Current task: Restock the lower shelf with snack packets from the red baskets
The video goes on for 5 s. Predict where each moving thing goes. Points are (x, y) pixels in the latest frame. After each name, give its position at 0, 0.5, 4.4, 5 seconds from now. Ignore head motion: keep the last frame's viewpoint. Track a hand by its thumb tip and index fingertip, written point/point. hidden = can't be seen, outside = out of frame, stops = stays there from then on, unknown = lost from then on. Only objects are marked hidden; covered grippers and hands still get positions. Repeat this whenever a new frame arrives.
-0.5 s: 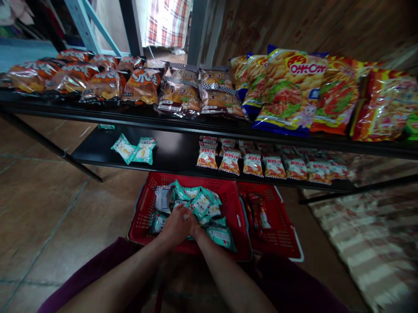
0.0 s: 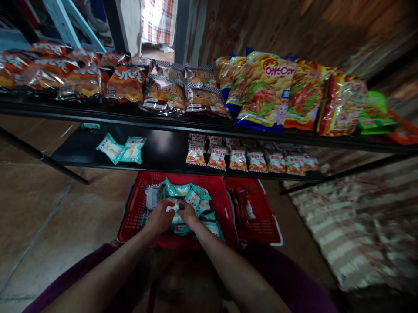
white and orange shrimp snack packet: (173, 208) (180, 209) (146, 183) (141, 187)
teal and white snack packet: (194, 201) hidden (206, 198) hidden
left hand: (171, 210)/(173, 205) (178, 207)/(176, 205) (148, 192)/(145, 186) (145, 196)/(144, 189)
right hand: (179, 212)/(176, 202) (191, 213)/(183, 202) (207, 193)/(213, 185) unknown

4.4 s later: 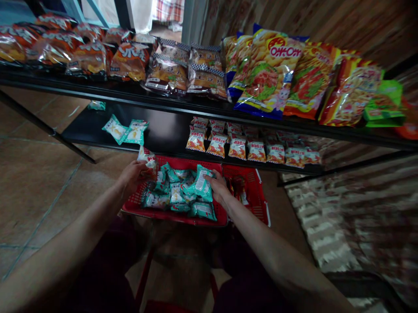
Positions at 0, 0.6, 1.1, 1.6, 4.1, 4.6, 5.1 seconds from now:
white and orange shrimp snack packet: (147, 160) (143, 164) (158, 168) (182, 171) (188, 180) (195, 182) (199, 191)
left hand: (149, 168)/(147, 163) (146, 171)/(145, 166) (157, 170)/(158, 167) (178, 174)/(176, 170) unknown

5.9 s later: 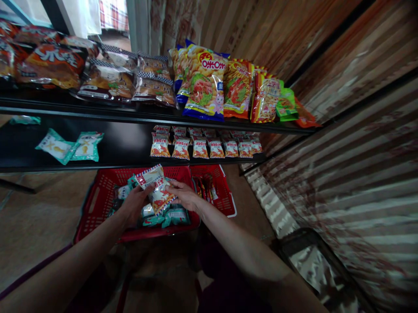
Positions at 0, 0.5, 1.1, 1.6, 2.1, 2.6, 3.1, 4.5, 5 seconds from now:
white and orange shrimp snack packet: (157, 189) (162, 189) (151, 184) (153, 185) (164, 187) (173, 179) (170, 173) (203, 177) (188, 183)
left hand: (157, 185)/(157, 180) (154, 179)/(156, 180) (135, 177)/(139, 178) (135, 175)/(140, 176) (148, 176)/(153, 177) (161, 180)/(163, 179) (170, 180)/(164, 172) unknown
right hand: (163, 187)/(163, 185) (168, 190)/(168, 184) (163, 191)/(168, 187) (164, 193)/(171, 191) (179, 191)/(182, 190) (186, 182)/(188, 182) (184, 174)/(184, 178) (204, 170)/(198, 170) (187, 179)/(182, 178)

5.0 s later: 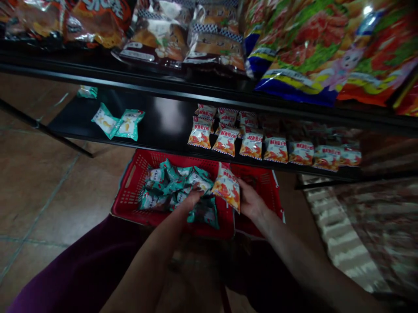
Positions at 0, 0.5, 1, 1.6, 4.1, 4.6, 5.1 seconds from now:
white and orange shrimp snack packet: (227, 187) (225, 187) (223, 188) (232, 194) (395, 168) (388, 166) (376, 165)

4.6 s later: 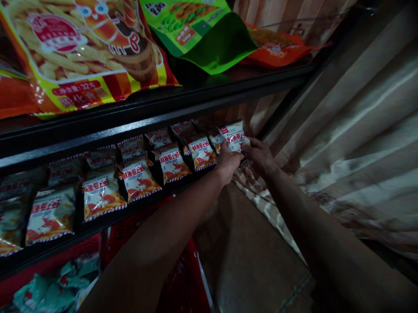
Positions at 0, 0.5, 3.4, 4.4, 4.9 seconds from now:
right hand: (240, 143)/(239, 139) (240, 142)/(238, 139) (229, 147)/(238, 138) (222, 150)/(239, 137) (223, 151)/(237, 137)

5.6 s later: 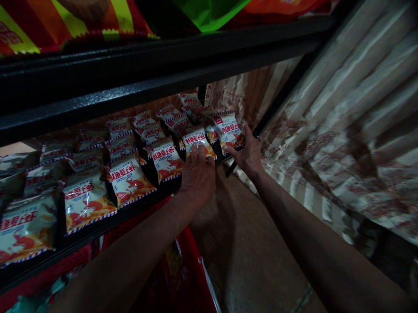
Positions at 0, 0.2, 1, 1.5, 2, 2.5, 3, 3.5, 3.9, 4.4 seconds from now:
left hand: (209, 170)/(210, 159) (209, 174)/(210, 162) (213, 175)/(211, 159) (212, 175)/(210, 160) (210, 174)/(208, 162) (183, 181)/(183, 162) (170, 172)/(170, 163) (168, 173)/(173, 166) (165, 175)/(173, 169) (163, 173)/(170, 167)
right hand: (224, 144)/(243, 124) (229, 147)/(244, 131) (201, 146)/(199, 135) (201, 147)/(199, 134) (203, 148)/(201, 135) (190, 149)/(182, 139) (167, 148)/(163, 142) (165, 151)/(163, 144) (165, 153)/(162, 144) (166, 154)/(162, 146)

